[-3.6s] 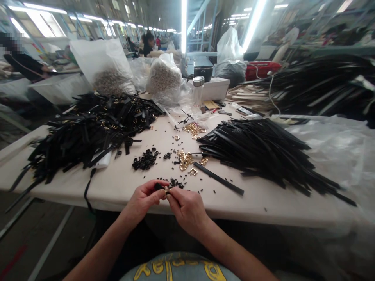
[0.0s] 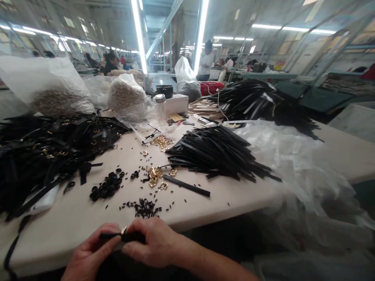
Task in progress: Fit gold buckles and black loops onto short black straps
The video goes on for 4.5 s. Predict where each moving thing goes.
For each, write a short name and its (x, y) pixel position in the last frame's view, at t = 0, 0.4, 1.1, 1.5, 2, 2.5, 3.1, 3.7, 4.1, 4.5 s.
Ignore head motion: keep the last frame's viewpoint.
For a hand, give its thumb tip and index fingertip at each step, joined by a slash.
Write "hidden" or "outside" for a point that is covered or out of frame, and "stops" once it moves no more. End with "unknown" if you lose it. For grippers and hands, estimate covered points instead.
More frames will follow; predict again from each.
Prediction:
short black strap: (122, 237) (126, 231) (126, 237) (124, 225) (126, 222) (129, 229) (130, 225) (126, 237) (127, 229) (133, 213)
gold buckle: (124, 233) (132, 232) (132, 236) (130, 227) (132, 225) (133, 229) (132, 217) (125, 231) (128, 227) (128, 218)
left hand: (120, 236)/(118, 232) (129, 233)/(125, 237) (130, 233)/(123, 237) (127, 227)/(127, 229) (129, 224)/(129, 225) (128, 231)/(125, 231) (116, 228)/(128, 231) (123, 234)/(120, 236) (124, 226)/(123, 232) (129, 217)/(125, 219)
right hand: (128, 249)/(126, 245) (133, 236)/(133, 247) (131, 241)/(131, 248) (132, 225)/(136, 239) (135, 224)/(136, 238) (135, 235)/(140, 244) (132, 221)/(140, 232) (127, 233)/(138, 242) (133, 226)/(139, 238) (145, 209)/(142, 198)

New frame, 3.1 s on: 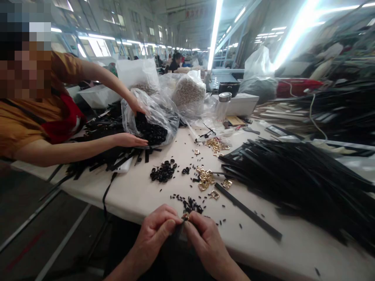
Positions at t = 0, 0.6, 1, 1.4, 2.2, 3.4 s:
short black strap: (183, 224) (177, 233) (179, 225) (187, 214) (201, 191) (211, 179)
gold buckle: (186, 217) (177, 226) (180, 224) (183, 216) (192, 210) (216, 199)
left hand: (174, 222)/(181, 229) (177, 230)/(171, 228) (177, 222)/(174, 225) (185, 217)/(178, 214) (195, 214)/(189, 216) (182, 165)/(183, 154)
right hand: (184, 220)/(189, 236) (178, 230)/(185, 244) (185, 226)/(188, 242) (199, 216)/(199, 203) (193, 214)/(189, 203) (217, 195)/(210, 201)

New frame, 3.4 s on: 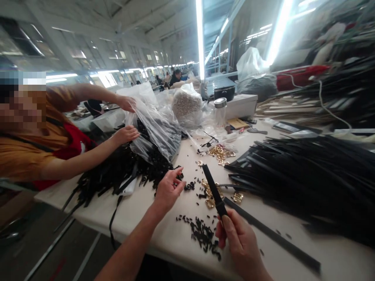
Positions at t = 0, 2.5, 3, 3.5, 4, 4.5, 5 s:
handful of small black loops: hidden (177, 174) (160, 153) (161, 165) (153, 165) (158, 155) (154, 173)
left hand: (184, 182)/(183, 169) (178, 171)/(177, 162) (168, 155)/(165, 150) (161, 158)/(162, 158) (154, 160)/(156, 159) (164, 148)/(163, 150) (156, 166)/(156, 167)

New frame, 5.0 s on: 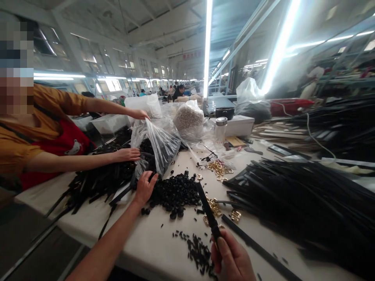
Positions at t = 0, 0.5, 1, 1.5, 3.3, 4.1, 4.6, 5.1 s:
short black strap: (209, 214) (209, 214) (207, 213) (207, 214) (224, 210) (230, 211) stops
handful of small black loops: (153, 183) (150, 165) (156, 183) (154, 196) (178, 186) stops
left hand: (157, 176)/(156, 177) (150, 157)/(150, 155) (159, 175)/(154, 172) (152, 189)/(150, 181) (156, 167)/(153, 166) (173, 171)/(168, 161) (163, 149)/(158, 140) (173, 170)/(171, 166)
right hand: (218, 237)/(212, 247) (218, 237)/(211, 247) (216, 238)/(211, 248) (217, 238)/(212, 247) (234, 238)/(223, 241) (244, 241)/(226, 241) (237, 237)/(226, 242) (238, 239)/(227, 244)

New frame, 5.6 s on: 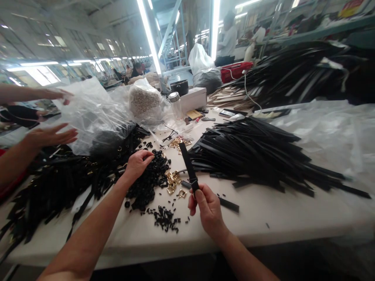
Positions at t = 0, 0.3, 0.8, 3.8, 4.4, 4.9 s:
short black strap: (190, 169) (194, 167) (191, 171) hidden (149, 209) (148, 218)
small black loop: hidden hidden (169, 164) (143, 238) (150, 227) (152, 233)
left hand: (153, 157)/(153, 157) (171, 161)/(171, 161) (170, 164)/(169, 161) (141, 241)/(145, 239) (147, 229)/(148, 228) (149, 237)/(147, 231)

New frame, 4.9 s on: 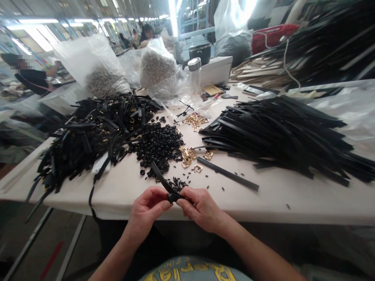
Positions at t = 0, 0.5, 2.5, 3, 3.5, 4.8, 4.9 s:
short black strap: (167, 186) (168, 213) hidden hidden (146, 199) (161, 200) (157, 200)
small black loop: (171, 198) (171, 225) hidden hidden hidden (171, 207) (168, 205)
left hand: (169, 202)/(167, 196) (167, 227)/(167, 224) unknown
right hand: (178, 201)/(184, 209) (177, 223)/(189, 228) unknown

